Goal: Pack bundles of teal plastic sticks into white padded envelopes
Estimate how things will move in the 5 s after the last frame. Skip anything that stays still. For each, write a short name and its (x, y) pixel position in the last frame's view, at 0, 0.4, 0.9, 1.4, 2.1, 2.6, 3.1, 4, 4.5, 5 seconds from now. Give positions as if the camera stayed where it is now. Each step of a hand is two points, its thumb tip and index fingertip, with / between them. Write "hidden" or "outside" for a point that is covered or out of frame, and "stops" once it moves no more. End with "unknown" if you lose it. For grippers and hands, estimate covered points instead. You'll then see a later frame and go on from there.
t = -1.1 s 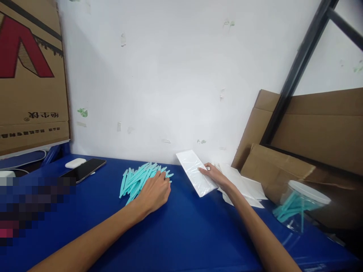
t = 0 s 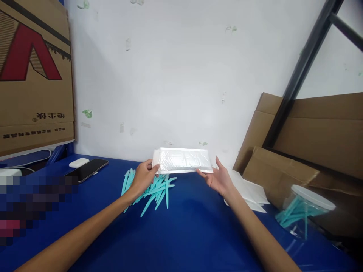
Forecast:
white padded envelope: (185, 160) (183, 163) (184, 169) (189, 165) (190, 165) (189, 168) (191, 168) (192, 170) stops
left hand: (162, 164)/(161, 165) (162, 164)/(155, 157) (168, 178)/(170, 168) (170, 183)/(171, 172) (171, 186)/(173, 171) (171, 191)/(173, 177) (175, 192)/(176, 185) (177, 194)/(175, 190) (172, 193)/(172, 192) (173, 197)/(169, 195)
right hand: (212, 159)/(200, 160) (206, 162)/(202, 163) (209, 161)/(203, 162) (216, 157)/(214, 156) (214, 158)/(210, 157) (214, 159)/(208, 159) (214, 158)/(207, 158) (214, 158)/(206, 158) (211, 158)/(206, 164) (210, 159)/(204, 165)

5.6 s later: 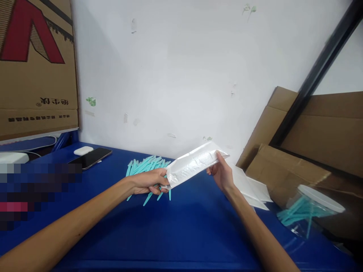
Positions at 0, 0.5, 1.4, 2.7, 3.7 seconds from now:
white padded envelope: (195, 163) (196, 163) (190, 150) (184, 150) (204, 156)
left hand: (174, 187)/(176, 180) (175, 186)/(178, 178) (181, 176)/(181, 172) (176, 179)/(174, 174) (182, 178)/(180, 181)
right hand: (219, 153)/(209, 157) (218, 154)/(206, 159) (173, 188)/(175, 195) (175, 193)/(180, 196) (211, 156)/(206, 164)

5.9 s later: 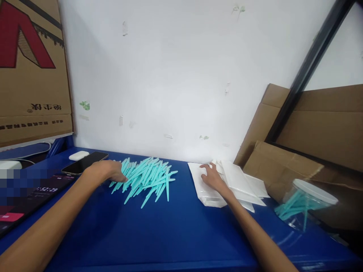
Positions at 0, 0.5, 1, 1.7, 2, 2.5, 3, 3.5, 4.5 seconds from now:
white padded envelope: (206, 184) (203, 185) (213, 185) (214, 182) stops
left hand: (125, 180)/(117, 175) (131, 159)/(123, 167) (133, 160)/(129, 166) (137, 155)/(127, 162) (154, 159)/(151, 155) (172, 184)/(164, 180) (169, 176)/(170, 173) (145, 155)/(151, 151) unknown
right hand: (204, 175)/(201, 167) (184, 184)/(186, 172) (199, 180)/(193, 172) (195, 181)/(184, 178) (190, 180)/(182, 180) (188, 181)/(180, 181) (182, 183)/(178, 183) (184, 181)/(178, 183) (183, 180)/(180, 182)

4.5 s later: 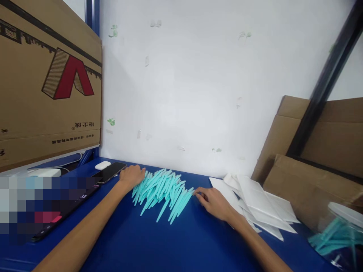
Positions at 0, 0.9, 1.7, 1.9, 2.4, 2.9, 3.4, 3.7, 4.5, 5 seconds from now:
pile of teal plastic sticks: (162, 192) (162, 192) (162, 192) (162, 192) (164, 192) (163, 193) (165, 194) (165, 192) (174, 195) (174, 195)

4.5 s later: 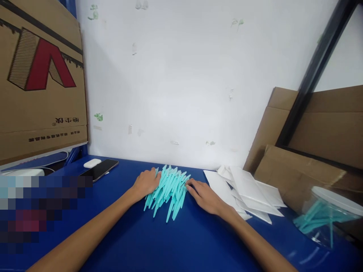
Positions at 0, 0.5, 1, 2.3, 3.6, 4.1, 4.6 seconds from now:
left hand: (161, 172)/(155, 176) (157, 170)/(151, 177) (174, 181)/(169, 168) (174, 184)/(169, 171) (175, 182)/(168, 170) (167, 172)/(162, 161) (162, 174)/(160, 165)
right hand: (189, 187)/(186, 189) (191, 185)/(190, 188) (190, 186)/(187, 182) (182, 196)/(175, 185) (183, 194)/(179, 187) (189, 186)/(182, 179) (180, 190)/(177, 180)

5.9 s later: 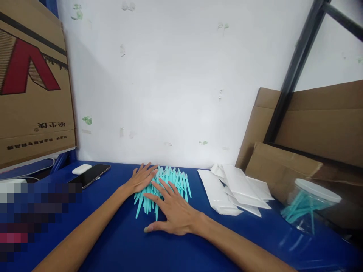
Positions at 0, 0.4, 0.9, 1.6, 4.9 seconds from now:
left hand: (157, 171)/(158, 165) (156, 174)/(159, 170) (154, 171)/(158, 173) unknown
right hand: (147, 234)/(144, 194) (148, 215)/(146, 189) (137, 208)/(148, 189) (176, 172)/(175, 170) (174, 172)/(169, 188)

